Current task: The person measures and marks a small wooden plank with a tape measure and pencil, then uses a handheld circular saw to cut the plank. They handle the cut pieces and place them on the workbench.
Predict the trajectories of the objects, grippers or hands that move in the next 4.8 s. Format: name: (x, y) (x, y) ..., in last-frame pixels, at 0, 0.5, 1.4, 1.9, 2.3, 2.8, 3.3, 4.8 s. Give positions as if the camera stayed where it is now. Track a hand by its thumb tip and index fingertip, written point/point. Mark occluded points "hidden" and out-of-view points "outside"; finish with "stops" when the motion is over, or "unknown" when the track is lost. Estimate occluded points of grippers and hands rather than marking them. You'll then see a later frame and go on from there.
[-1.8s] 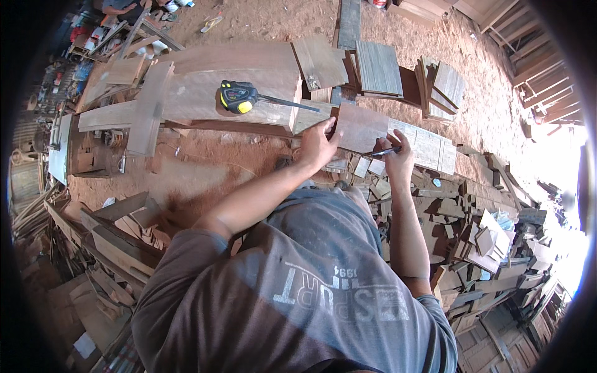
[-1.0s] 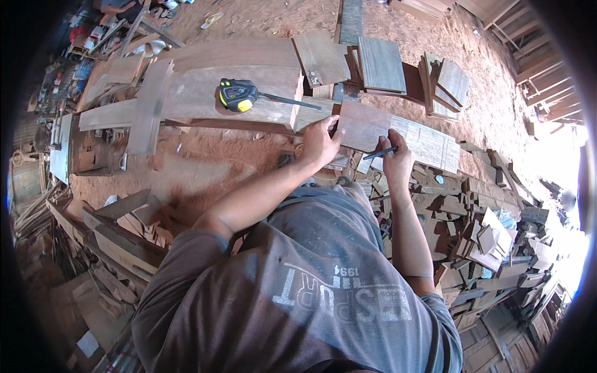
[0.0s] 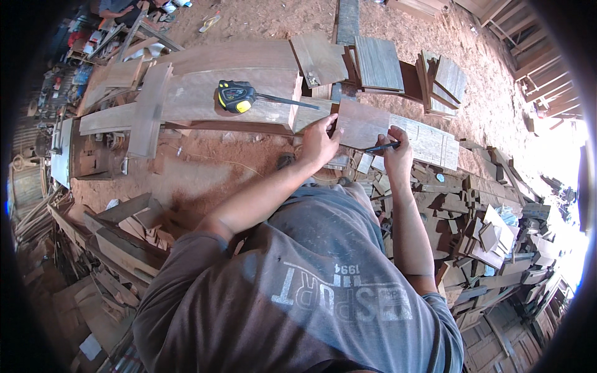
dark pencil: (381, 146) (380, 145) (383, 147) (390, 148) (385, 145) (382, 137) hidden (433, 177)
small grey wooden plank: (379, 64) (379, 64) (379, 64) (379, 64) (379, 64) (379, 64) (379, 64) (399, 119)
left hand: (342, 131)/(335, 115) (341, 130)/(335, 114) (346, 126)/(336, 113) (347, 130)/(336, 118) (345, 130)/(334, 120) (344, 128)/(334, 117) (343, 126)/(332, 113) (367, 122)/(372, 107)
right hand: (382, 136)/(391, 129) (384, 135)/(392, 124) (384, 139)/(395, 129) (389, 138)/(399, 128) (384, 138)/(394, 126) (383, 137)/(388, 123) (399, 88)/(395, 98) (419, 152)/(411, 140)

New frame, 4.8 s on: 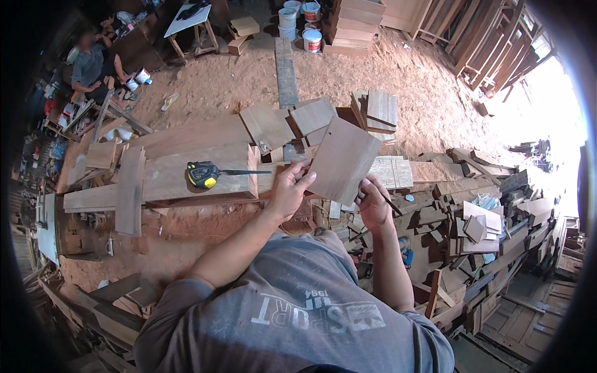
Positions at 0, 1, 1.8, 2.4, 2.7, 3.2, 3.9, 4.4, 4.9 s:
dark pencil: (387, 200) hidden (400, 200) (391, 201) (381, 187) (387, 180) (383, 177) (400, 182) (389, 189)
small grey wooden plank: (343, 160) (335, 176) (330, 157) (323, 152) (332, 156) (338, 159) (334, 163) (360, 160) (345, 168)
left hand: (314, 172)/(316, 159) (319, 182)/(317, 157) (297, 148)/(298, 145) (294, 154)/(295, 148) (307, 166)/(303, 156) (307, 186)/(295, 171) (289, 180)/(289, 168) (322, 213)/(320, 185) (303, 198)/(287, 175)
right hand: (367, 182)/(359, 175) (354, 183)/(346, 176) (397, 178)/(374, 186) (387, 180)/(370, 173) (370, 170)/(368, 162) (372, 167)/(370, 159) (367, 168)/(366, 161) (390, 172)/(388, 162) (375, 174)/(374, 166)

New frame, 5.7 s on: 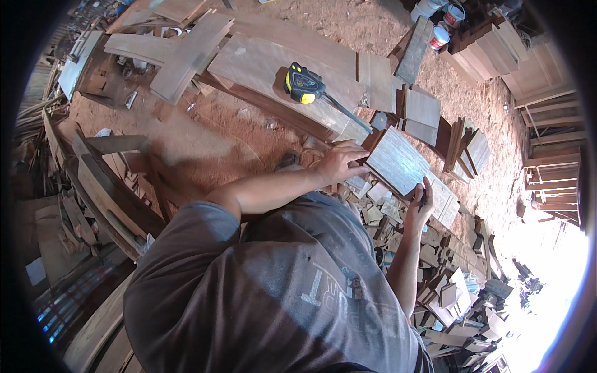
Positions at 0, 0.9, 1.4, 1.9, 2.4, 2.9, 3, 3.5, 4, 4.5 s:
dark pencil: (423, 199) (421, 201) (409, 205) (408, 205) (406, 205) (407, 206) (407, 206) (406, 208) (417, 207) (411, 198)
left hand: (365, 170)/(367, 153) (365, 170)/(366, 155) (365, 170)/(366, 155) (365, 170)/(366, 157) (364, 170)/(364, 156) (363, 170)/(363, 157) (364, 170)/(364, 157) (364, 170)/(365, 158) (370, 153)/(369, 138) (375, 154)/(377, 137)
right hand: (421, 185)/(423, 179) (415, 188)/(425, 178) (396, 194)/(423, 180) (397, 194)/(423, 180) (395, 194)/(421, 180) (395, 194)/(422, 179) (396, 194)/(422, 180) (397, 195)/(422, 181) (413, 188)/(429, 183) (406, 182)/(424, 176)

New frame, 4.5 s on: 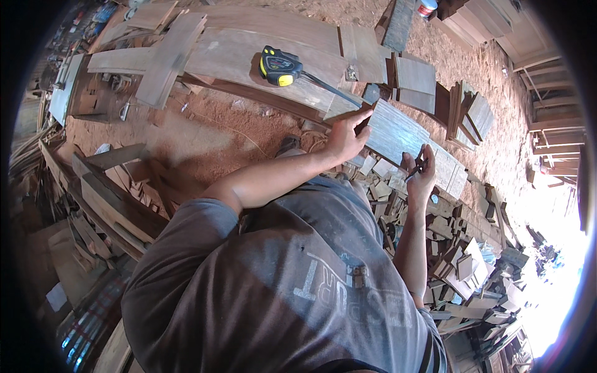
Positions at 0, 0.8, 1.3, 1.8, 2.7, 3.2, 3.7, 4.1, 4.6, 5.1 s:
black and yellow tape measure: (280, 67) (280, 67) (283, 71) (370, 191) (439, 167) (433, 169) (430, 170) (434, 174) stops
dark pencil: (414, 170) (434, 193) (434, 183) (437, 182) (440, 179) (429, 182) (421, 193) (415, 163) stops
left hand: (371, 128)/(371, 110) (365, 153)/(372, 126) (289, 85)/(304, 57) (391, 194)/(382, 178) (372, 114)/(370, 108) stops
right hand: (407, 154)/(426, 146) (445, 169)/(449, 163) (445, 152)/(439, 141) (372, 204)/(384, 174) (428, 165)/(442, 156) (420, 165)/(438, 158) (432, 166)/(428, 146) (402, 145)/(403, 141) stops

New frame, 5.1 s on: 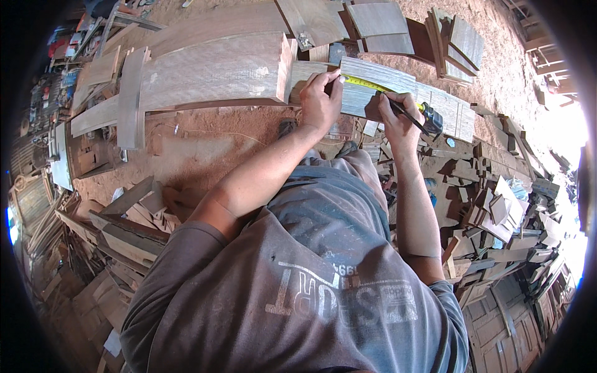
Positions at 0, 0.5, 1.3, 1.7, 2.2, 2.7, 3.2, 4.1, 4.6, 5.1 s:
black and yellow tape measure: (432, 119) (432, 119) (432, 121) (425, 117) (426, 118) (426, 114) (447, 117) stops
dark pencil: (408, 116) (407, 116) (404, 113) (436, 138) (427, 136) (430, 128) (448, 132) (410, 119) (423, 124) (427, 123)
left hand: (340, 80)/(338, 72) (340, 80)/(337, 73) (339, 80)/(337, 72) (338, 79)/(336, 71) (339, 80)/(336, 69) (340, 79)/(334, 69) (348, 89)/(334, 76) (343, 92)/(334, 76) (332, 95)/(332, 78) (334, 76)/(338, 61)
right hand: (383, 99)/(389, 98) (383, 99)/(389, 98) (383, 98)/(388, 99) (431, 108)/(432, 98) (416, 127)/(435, 103) (414, 117)/(432, 98) (440, 116)/(454, 101) (399, 100)/(415, 91) (418, 107)/(426, 100) (419, 107)/(422, 100)

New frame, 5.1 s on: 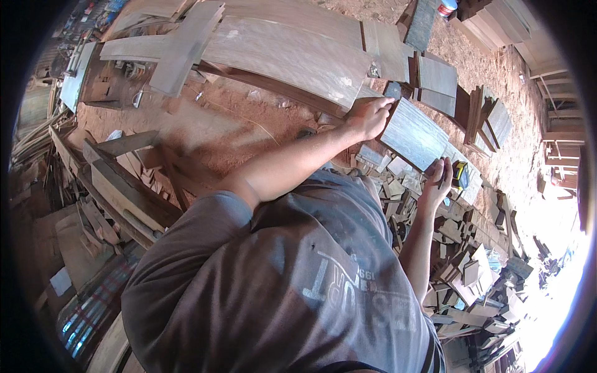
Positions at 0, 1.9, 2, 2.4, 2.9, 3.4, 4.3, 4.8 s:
dark pencil: (442, 177) hidden hidden hidden (451, 251) (411, 177) (429, 183) (438, 159)
metal try square: hidden (343, 303) (341, 304) (354, 306) (437, 191) (412, 125) stops
left hand: (385, 110)/(391, 98) (358, 297)/(369, 303) (358, 293)/(369, 296) (370, 269)/(384, 260) (392, 190)/(434, 186) (374, 157)/(396, 159) (375, 155)/(396, 154) (375, 154)/(396, 154)
right hand: (441, 162)/(444, 157) (338, 290)/(338, 307) (337, 292)/(338, 308) (356, 309)/(363, 311) (454, 217)/(465, 212) (413, 167)/(417, 155) (430, 162)/(432, 152) (437, 146)/(434, 138)

